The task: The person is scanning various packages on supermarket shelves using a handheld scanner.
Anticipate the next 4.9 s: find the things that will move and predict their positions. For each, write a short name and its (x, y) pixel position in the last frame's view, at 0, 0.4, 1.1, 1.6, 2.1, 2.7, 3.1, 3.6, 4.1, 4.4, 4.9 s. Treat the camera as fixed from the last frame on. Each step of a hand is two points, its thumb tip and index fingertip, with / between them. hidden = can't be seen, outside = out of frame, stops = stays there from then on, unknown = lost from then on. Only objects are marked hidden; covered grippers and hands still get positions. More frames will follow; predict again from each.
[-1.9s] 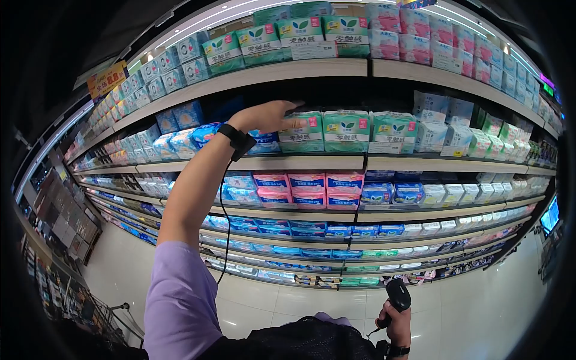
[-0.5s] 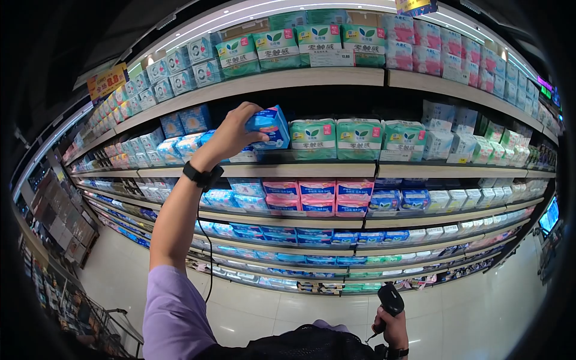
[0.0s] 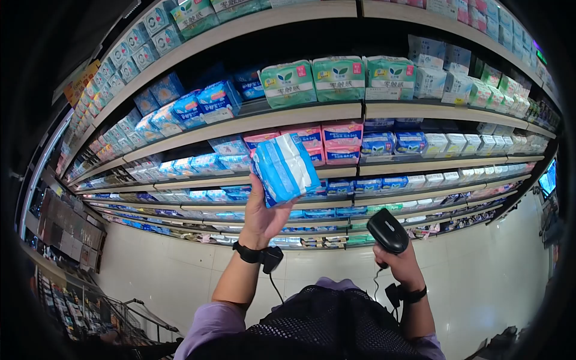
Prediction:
black handheld barcode scanner: (387, 231) (362, 229) (359, 245) (369, 251) (372, 250) (413, 256) (413, 263) (408, 267) (395, 264) (375, 260) (366, 258)
bright blue sanitary pad pack: (284, 168) (296, 195) (299, 213) (324, 221) (324, 223) (231, 81) (247, 72) (246, 89) (252, 98) (246, 97) (246, 97)
left hand: (253, 175)/(275, 153) (282, 195)/(309, 183) (296, 206)/(330, 199) (315, 216)/(341, 218) (298, 204)/(324, 207) (232, 95)/(217, 55) (248, 86)/(254, 50) (248, 96)/(248, 65) (254, 102)/(246, 72) (242, 126)/(238, 100) (256, 178)/(251, 163)
right hand: (378, 253)/(381, 248) (349, 253)/(350, 234) (352, 269)/(354, 248) (382, 262)/(379, 244) (377, 259)/(377, 242) (398, 270)/(404, 261) (398, 277)/(402, 271) (395, 279)/(400, 279) (381, 274)/(386, 273) (363, 272)/(367, 272) (356, 274)/(361, 275)

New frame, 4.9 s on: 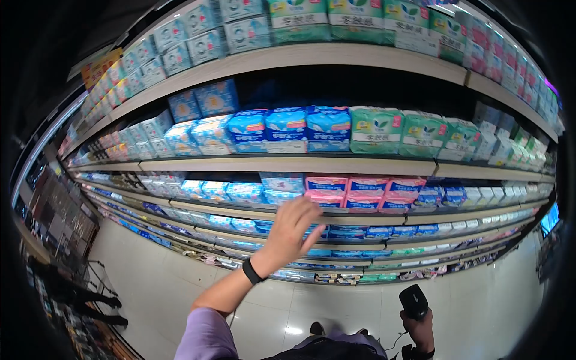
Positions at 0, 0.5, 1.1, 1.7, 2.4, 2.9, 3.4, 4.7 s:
black handheld barcode scanner: (413, 302) (423, 306) (460, 326) (389, 338) (375, 326) (369, 303) (295, 312) (350, 346)
light blue slim pad pack: (217, 98) (217, 98) (217, 98) (214, 101) (186, 142) (222, 255) (250, 291) (199, 108)
left hand: (329, 228)/(329, 210) (349, 323)/(349, 316) (332, 281)/(329, 273) (205, 106)/(202, 90) (185, 153)/(179, 149) (200, 253)/(225, 230) (235, 270)/(254, 272) (201, 111)/(204, 94)
right hand: (403, 317)/(408, 318) (414, 314)/(418, 308) (451, 335)/(453, 335) (376, 345)/(379, 344) (358, 334)/(362, 334) (348, 315)/(355, 306) (293, 329)/(293, 308) (336, 353)/(337, 356)

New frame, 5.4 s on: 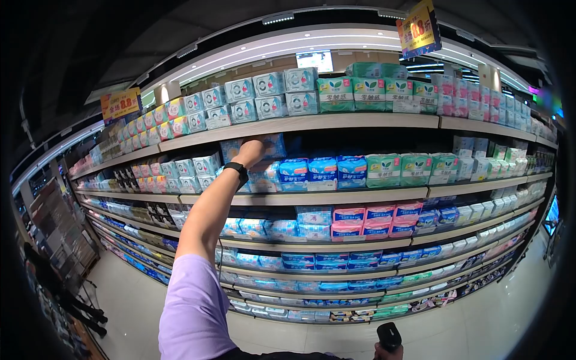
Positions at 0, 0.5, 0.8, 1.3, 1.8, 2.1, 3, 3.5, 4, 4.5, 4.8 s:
black handheld barcode scanner: (389, 336) (387, 332) (388, 333) (385, 333) (382, 333) (375, 336) outside outside outside (481, 357) (500, 329)
light blue slim pad pack: (268, 147) (268, 144) (268, 145) (268, 145) (287, 136) (287, 136) (287, 136) (287, 136) hidden hidden hidden
small white and yellow liner pack: hidden hidden hidden hidden hidden hidden (479, 202) (479, 202) (479, 202) (482, 202) (494, 202)
left hand: (269, 144)/(271, 134) (268, 143)/(272, 131) (270, 142)/(272, 132) (267, 141)/(269, 131) (272, 158)/(269, 148) (325, 269)/(329, 261) (378, 317)/(379, 314) (424, 328)/(424, 326) (482, 251)/(485, 248) (484, 205)/(482, 192) (494, 209)/(500, 195)
right hand: (376, 346)/(377, 349) (376, 342)/(376, 345) (376, 342)/(376, 346) (374, 342)/(375, 346) (370, 342)/(371, 347) (362, 342)/(365, 344) outside outside outside (477, 355)/(475, 359) outside

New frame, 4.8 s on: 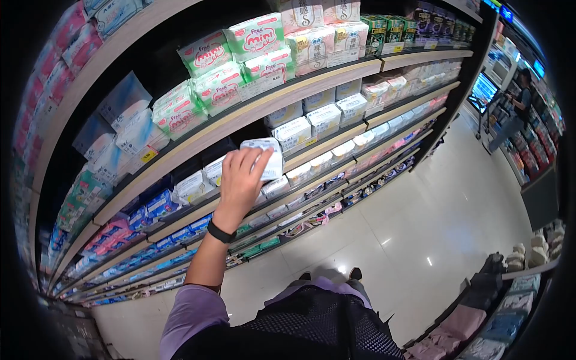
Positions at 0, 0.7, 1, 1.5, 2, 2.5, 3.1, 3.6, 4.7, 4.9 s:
black handheld barcode scanner: (378, 318) (423, 229) (386, 254) (397, 247) (429, 247) (426, 252) (423, 249) (418, 250) (456, 265) (461, 267)
small white and yellow liner pack: (264, 158) (342, 247) (339, 263) (329, 259) (259, 152) (261, 148) (262, 152) (262, 153) (276, 154) (276, 154)
left hand: (265, 174)/(268, 146) (321, 231)/(338, 225) (322, 250)/(335, 243) (318, 251)/(312, 236) (264, 166)/(240, 135) (266, 153)/(247, 138) (263, 155)/(257, 133) (265, 156)/(259, 129) (517, 260)/(518, 255) (518, 268)/(518, 264)
right hand: (370, 327)/(370, 330) (418, 243)/(419, 234) (390, 272)/(379, 254) (395, 265)/(390, 250) (421, 254)/(421, 256) (418, 258)/(417, 259) (415, 255)/(414, 257) (410, 256)/(410, 257) (451, 271)/(449, 273) (453, 271)/(453, 273)

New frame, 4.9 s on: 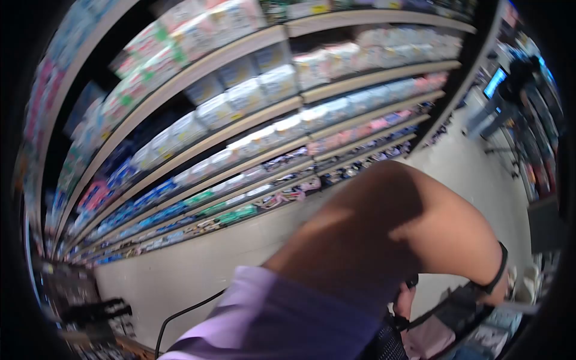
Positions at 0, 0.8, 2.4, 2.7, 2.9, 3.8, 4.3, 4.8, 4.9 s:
black handheld barcode scanner: (412, 281) (454, 234) (469, 200) (472, 178) (468, 152) (465, 153) (478, 169) (478, 176) (476, 180)
white and pink liner pack: (341, 61) (341, 61) (364, 54) (398, 107) (416, 131) (417, 101) (382, 44) (370, 44) (369, 49)
left hand: (478, 311)/(482, 304) (354, 54)/(349, 40) (359, 72)/(354, 43) (390, 114)/(371, 97) (414, 141)/(382, 121) (398, 124)/(395, 90) (362, 66)/(349, 30) (358, 59)/(339, 38) (360, 61)/(341, 39)
right hand: (400, 282)/(400, 285) (445, 236)/(444, 239) (463, 203)/(464, 206) (464, 184)/(466, 186) (467, 166)/(462, 156) (467, 169)/(462, 164) (474, 180)/(475, 181) (472, 185)/(475, 187) (470, 188)/(471, 188)

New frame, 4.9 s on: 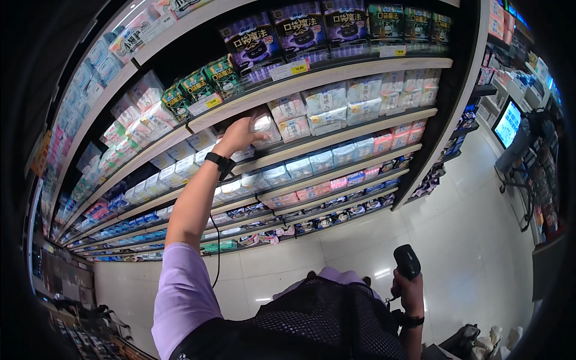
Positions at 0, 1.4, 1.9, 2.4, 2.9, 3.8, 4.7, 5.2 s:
black handheld barcode scanner: (407, 262) (404, 259) (407, 259) (404, 257) (403, 259) (360, 245) (405, 249) (403, 247)
white and pink liner pack: (287, 107) (294, 104) (291, 104) (288, 112) (298, 134) (335, 215) (303, 116) (299, 102)
left hand: (269, 136)/(258, 112) (286, 100)/(277, 105) (281, 105)/(273, 110) (284, 116)/(271, 103) (298, 154)/(273, 125) (295, 194)/(318, 191) (283, 116)/(275, 104) (282, 102)/(281, 98)
right hand: (395, 271)/(396, 271) (392, 268)/(395, 271) (396, 268)/(399, 271) (394, 267)/(398, 270) (393, 268)/(395, 271) (363, 263)/(360, 244) (395, 263)/(398, 253) (393, 261)/(396, 251)

